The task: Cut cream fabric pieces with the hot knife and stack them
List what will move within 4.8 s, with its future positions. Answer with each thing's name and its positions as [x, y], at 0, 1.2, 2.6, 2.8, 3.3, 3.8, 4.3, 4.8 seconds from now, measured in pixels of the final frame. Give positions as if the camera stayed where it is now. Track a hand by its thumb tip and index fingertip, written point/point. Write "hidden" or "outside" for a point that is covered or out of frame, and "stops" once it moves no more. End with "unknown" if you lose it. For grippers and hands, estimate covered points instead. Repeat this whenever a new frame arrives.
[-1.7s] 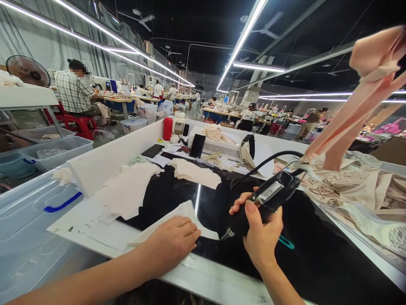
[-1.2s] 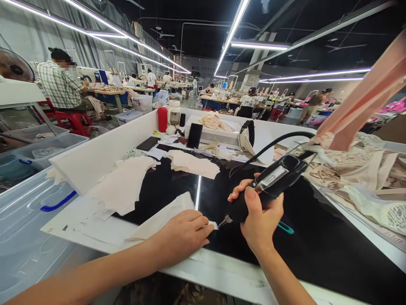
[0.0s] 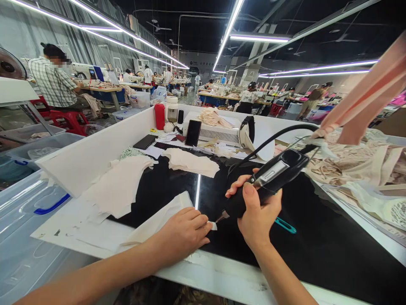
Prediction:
black hot knife: [266, 181] [267, 186] [273, 192] [272, 191] [272, 184] [254, 179] [262, 181] [265, 181]
cream fabric piece: [170, 213] [169, 214] [179, 208] [179, 207] stops
right hand: [241, 180]/[252, 175] [242, 186]/[255, 178] [245, 188]/[261, 181] [245, 187]/[262, 180] [245, 180]/[260, 175] [230, 178]/[244, 171] [239, 179]/[253, 173] [239, 179]/[255, 173]

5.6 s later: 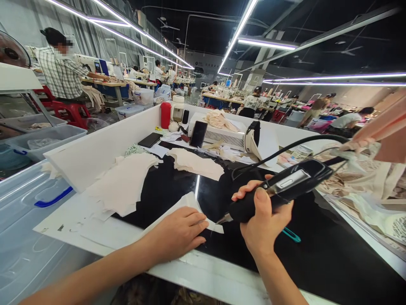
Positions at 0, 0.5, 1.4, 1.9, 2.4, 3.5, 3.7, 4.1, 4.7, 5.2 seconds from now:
black hot knife: [280, 188] [267, 189] [277, 184] [268, 176] [261, 171] [241, 172] [241, 171] [252, 173] [251, 177] [251, 183]
cream fabric piece: [183, 205] [183, 205] [197, 212] [191, 246] [186, 239] [183, 241] [182, 241] [183, 242] [184, 242] [184, 245]
left hand: [206, 240]/[209, 227] [206, 242]/[210, 226] [194, 223]/[198, 217] [193, 223]/[193, 225] [199, 228]/[211, 207] [196, 228]/[200, 213] [195, 227]/[198, 213] [198, 228]/[198, 216] stops
right hand: [252, 185]/[267, 180] [244, 188]/[258, 182] [253, 183]/[266, 178] [250, 173]/[259, 176] [239, 171]/[248, 174] [219, 174]/[229, 174] [221, 173]/[229, 174] [232, 173]/[240, 174] [230, 176]/[238, 178] [229, 182]/[236, 183]

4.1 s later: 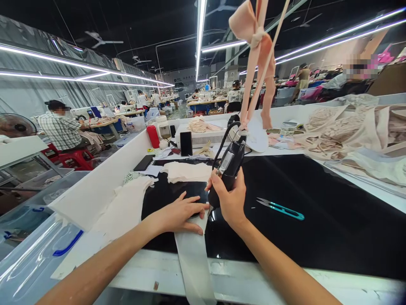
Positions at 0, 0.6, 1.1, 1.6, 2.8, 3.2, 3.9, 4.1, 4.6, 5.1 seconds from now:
black hot knife: [228, 168] [228, 172] [228, 177] [228, 177] [232, 185] [238, 180] [249, 186] [251, 187] [249, 188] [231, 164]
cream fabric piece: [192, 254] [193, 254] [194, 258] [194, 259] [201, 253] [199, 234] [194, 246] stops
left hand: [204, 235]/[202, 223] [204, 235]/[202, 224] [204, 237]/[204, 223] [203, 236]/[205, 223] [192, 240]/[201, 241] [185, 233]/[198, 231] [193, 218]/[204, 218] [194, 220]/[204, 220] stops
right hand: [210, 173]/[220, 172] [209, 177]/[219, 176] [209, 183]/[217, 182] [208, 184]/[216, 181] [214, 187]/[225, 177] [218, 184]/[231, 174] [224, 192]/[238, 179] [225, 193]/[239, 180] [223, 193]/[239, 180] [212, 171]/[225, 162]

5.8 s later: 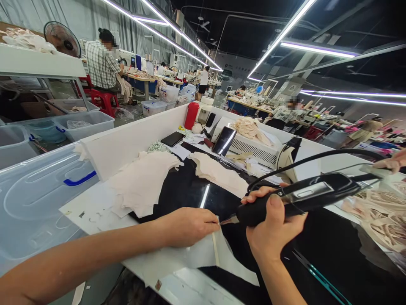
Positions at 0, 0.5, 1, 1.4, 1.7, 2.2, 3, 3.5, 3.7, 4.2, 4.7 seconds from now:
black hot knife: [298, 197] [297, 196] [309, 206] [329, 212] [327, 215] [314, 215] [327, 224] [379, 270] [385, 273] [381, 261] [349, 242]
cream fabric piece: [197, 252] [197, 253] [197, 252] [194, 252] [193, 254] [195, 254] [193, 252] [197, 229] [197, 227] stops
left hand: [210, 228]/[218, 232] [210, 228]/[218, 232] [208, 227]/[216, 233] [214, 229]/[218, 234] [215, 237]/[213, 242] [210, 240]/[218, 244] [208, 240]/[218, 244] [223, 257]/[225, 259] [223, 259]/[224, 260] [215, 261]/[222, 261] [216, 263]/[226, 260]
right hand: [269, 190]/[285, 189] [269, 189]/[285, 188] [274, 197]/[290, 195] [289, 203]/[303, 201] [288, 205]/[301, 201] [275, 205]/[291, 201] [288, 212]/[302, 207] [316, 246]/[334, 238] [316, 247]/[334, 240] [308, 237]/[323, 232] [292, 225]/[303, 222]

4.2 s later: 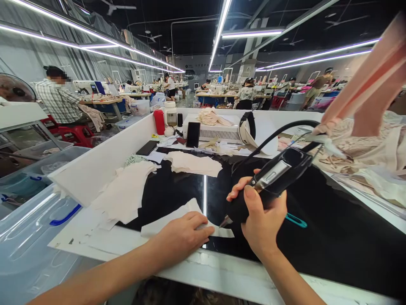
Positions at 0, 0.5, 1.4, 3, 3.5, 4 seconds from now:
black hot knife: [270, 180] [251, 176] [235, 171] [287, 178] stops
cream fabric piece: [184, 214] [183, 214] [185, 216] [186, 258] [183, 271] [186, 275]
teal thread snips: [292, 219] [292, 219] [292, 219] hidden hidden [206, 254]
left hand: [204, 237]/[210, 234] [206, 238]/[213, 232] [210, 234]/[215, 226] [196, 233]/[194, 237] [197, 246]/[195, 245] [203, 249]/[199, 250]
right hand: [241, 184]/[253, 178] [232, 181]/[243, 176] [226, 174]/[239, 168] unknown

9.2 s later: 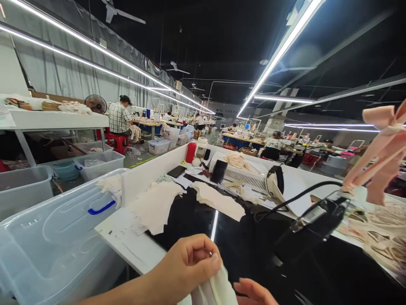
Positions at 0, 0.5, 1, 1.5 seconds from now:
cream fabric piece: [214, 288] [221, 273] [211, 261] [219, 209]
left hand: [230, 266]/[215, 268] [211, 245]/[203, 251] [210, 239]/[209, 252] [212, 187]/[205, 192]

